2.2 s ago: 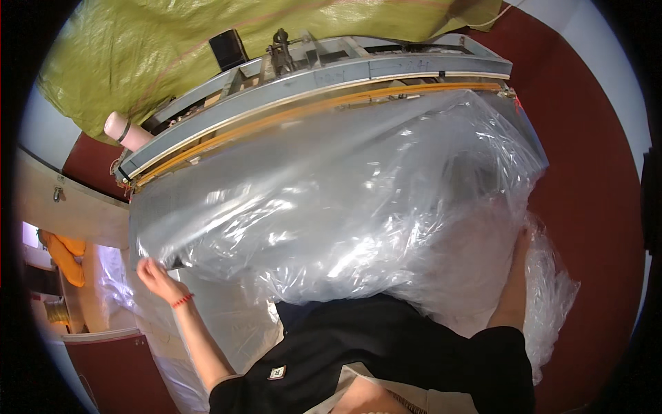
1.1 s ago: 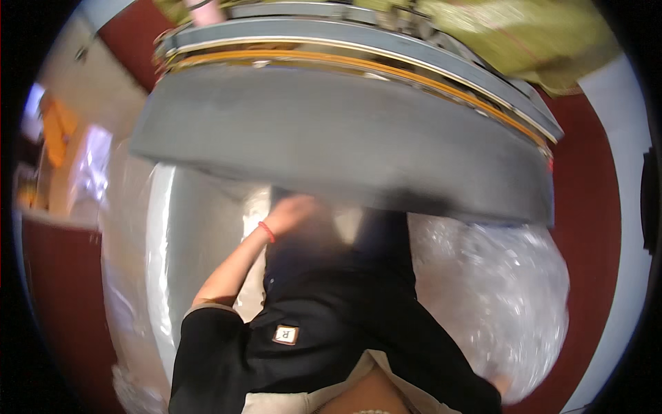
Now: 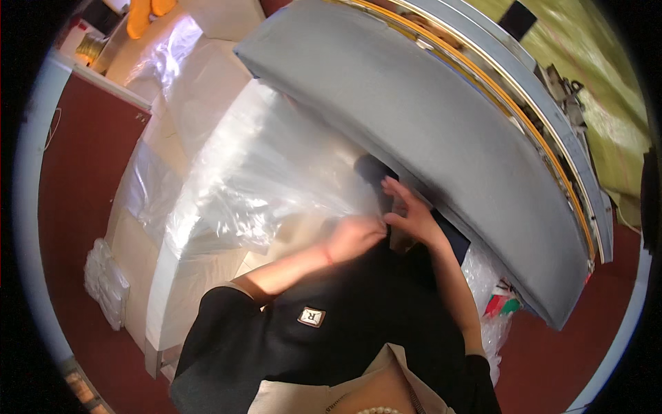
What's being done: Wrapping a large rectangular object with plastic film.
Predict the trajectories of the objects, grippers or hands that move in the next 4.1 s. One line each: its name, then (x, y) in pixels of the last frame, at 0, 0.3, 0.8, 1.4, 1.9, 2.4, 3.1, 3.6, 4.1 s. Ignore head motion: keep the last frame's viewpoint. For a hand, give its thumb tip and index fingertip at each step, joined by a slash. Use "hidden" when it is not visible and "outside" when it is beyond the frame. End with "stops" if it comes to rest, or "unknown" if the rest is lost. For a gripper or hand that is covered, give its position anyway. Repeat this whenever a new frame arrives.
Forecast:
long clear plastic film: (279, 186) (317, 191) (354, 213) (415, 213) (497, 173) (523, 196) (403, 159) (320, 165) (277, 184)
left hand: (378, 233)/(378, 232) (400, 246)/(401, 242) (463, 181)/(465, 177) (242, 90)/(248, 89) (332, 33)/(320, 21) (292, 21)/(283, 11) (230, 85)/(223, 73) (175, 258)/(174, 262) (146, 215)/(146, 211)
right hand: (394, 206)/(393, 190) (408, 215)/(408, 215) (419, 272)/(422, 265) (551, 337)/(552, 334) (550, 292)/(554, 286) (568, 267)/(577, 262) (569, 265)/(576, 261) (583, 215)/(591, 209) (581, 208)/(583, 198)

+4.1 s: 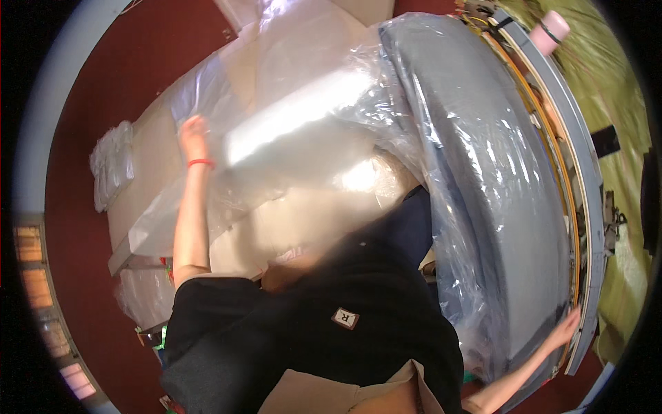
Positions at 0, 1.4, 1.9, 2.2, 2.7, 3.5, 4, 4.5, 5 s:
long clear plastic film: (445, 176) (508, 309) (513, 308) (508, 313) (506, 305) (478, 219) (466, 219) (465, 228) (534, 268)
left hand: (198, 120)/(198, 117) (515, 148)/(507, 141) (517, 160)/(511, 149) (508, 167)/(508, 154) (523, 165)/(516, 161) (454, 15)/(456, 18) (465, 68)/(455, 61) (471, 74)/(471, 65) (489, 13)/(491, 20)
right hand: (575, 313)/(579, 306) (517, 379)/(520, 381) (525, 369)/(526, 380) (514, 382)/(513, 391) (518, 381)/(515, 384) (523, 389)/(519, 392) (504, 410)/(501, 411) outside (534, 405)/(532, 403)

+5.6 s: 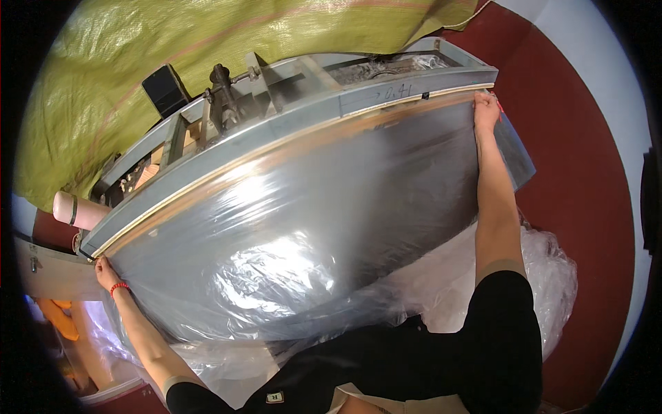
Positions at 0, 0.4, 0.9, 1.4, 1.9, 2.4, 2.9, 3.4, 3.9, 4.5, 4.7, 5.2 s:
long clear plastic film: (305, 228) (293, 236) (265, 277) (220, 341) (271, 329) (298, 311) (350, 251) (347, 237) (339, 276) (291, 265) (276, 290) (281, 295)
left hand: (101, 255)/(103, 258) (100, 262)/(100, 260) (109, 285)/(109, 282) (124, 350)/(121, 348) (203, 370)/(202, 368) (90, 306)/(83, 303) (106, 273)/(96, 281) (459, 211)/(453, 210) (365, 352)/(375, 349) (167, 338)/(157, 325) (173, 303)/(154, 288) (146, 292)/(145, 290)
right hand: (477, 92)/(477, 97) (488, 91)/(485, 94) (519, 119)/(519, 118) (176, 274)/(153, 247) (333, 180)/(336, 177) (534, 144)/(535, 150) (517, 143)/(522, 147) (513, 140)/(518, 145) (520, 142)/(522, 145) (516, 136)/(520, 140) stops

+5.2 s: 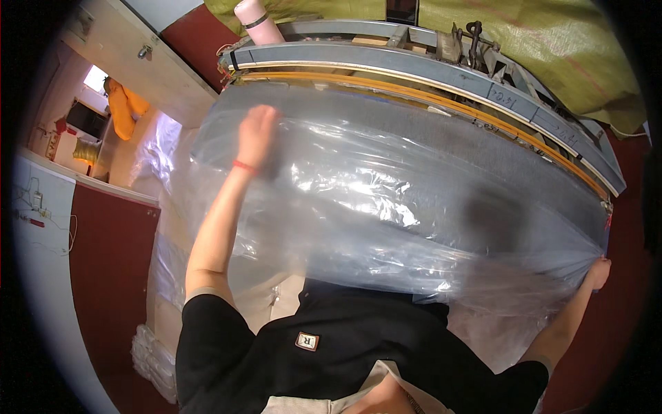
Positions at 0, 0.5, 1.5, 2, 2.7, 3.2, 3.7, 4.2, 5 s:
long clear plastic film: (383, 212) (385, 213) (395, 210) (437, 200) (436, 194) (406, 201) (341, 225) (383, 255) (447, 219)
left hand: (278, 119)/(277, 118) (311, 136)/(303, 113) (323, 119)/(318, 116) (267, 84)/(269, 88) (267, 71)/(268, 76) (273, 104)/(275, 103) (238, 159)/(240, 150) (237, 214)/(242, 212) (215, 105)/(210, 102)
right hand: (604, 255)/(604, 262) (604, 255)/(604, 262) (609, 262)/(607, 265) (609, 210)/(607, 214) (602, 194)/(602, 196) (623, 240)/(627, 240) (324, 134)/(326, 111) (614, 273)/(613, 275) (602, 240)/(602, 248)

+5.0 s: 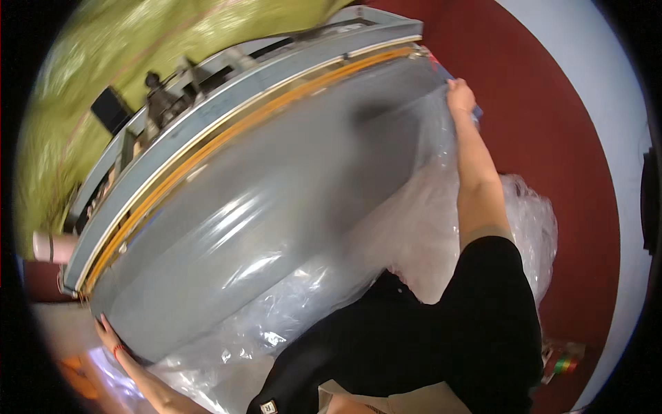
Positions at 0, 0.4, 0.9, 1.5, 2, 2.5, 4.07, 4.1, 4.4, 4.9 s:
long clear plastic film: (295, 233) (321, 217) (320, 248) (266, 240) (280, 252) (280, 274) (271, 244) (269, 247) (250, 298) (242, 344)
left hand: (101, 315)/(96, 314) (228, 224)/(231, 214) (319, 322)/(326, 313) (172, 357)/(164, 350) (220, 318)/(191, 298) (160, 274)/(151, 274) (121, 268)/(130, 274) (129, 265)/(137, 269) (152, 274)/(160, 273) (162, 304)/(157, 306)
right hand: (451, 80)/(458, 84) (458, 91)/(460, 95) (453, 90)/(457, 91) (453, 84)/(458, 87) (452, 84)/(458, 87) (495, 85)/(491, 85) (452, 69)/(453, 69) (466, 74)/(467, 75) (389, 59)/(388, 44) (178, 297)/(175, 292)

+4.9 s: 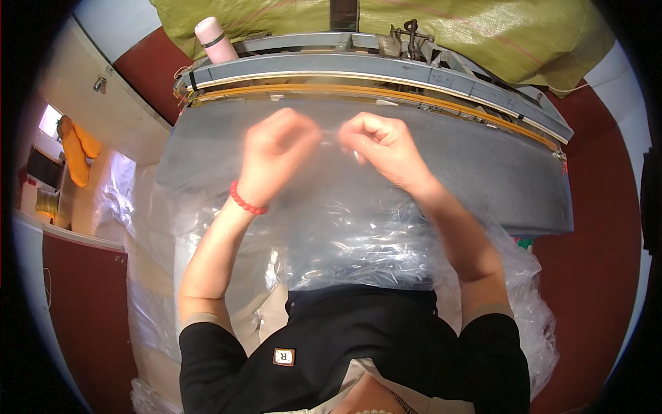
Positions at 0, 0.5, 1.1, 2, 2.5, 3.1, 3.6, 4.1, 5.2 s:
long clear plastic film: (346, 217) (333, 195) (364, 194) (434, 209) (377, 227) (352, 208) (356, 209) (385, 196) (385, 179)
left hand: (318, 137)/(313, 135) (271, 158)/(260, 140) (220, 127)/(210, 117) (538, 208)/(536, 204) (276, 248)/(279, 238) (222, 179)/(218, 153) (260, 149)/(261, 138) (248, 106)/(247, 108) (218, 98)/(220, 100)
right hand: (345, 141)/(340, 139) (471, 101)/(463, 105) (566, 199)/(568, 196) (564, 181)/(561, 186) (565, 184)/(564, 185) (563, 182)/(563, 186) (569, 188)/(569, 190) (591, 197)/(588, 193) (554, 140)/(555, 144)

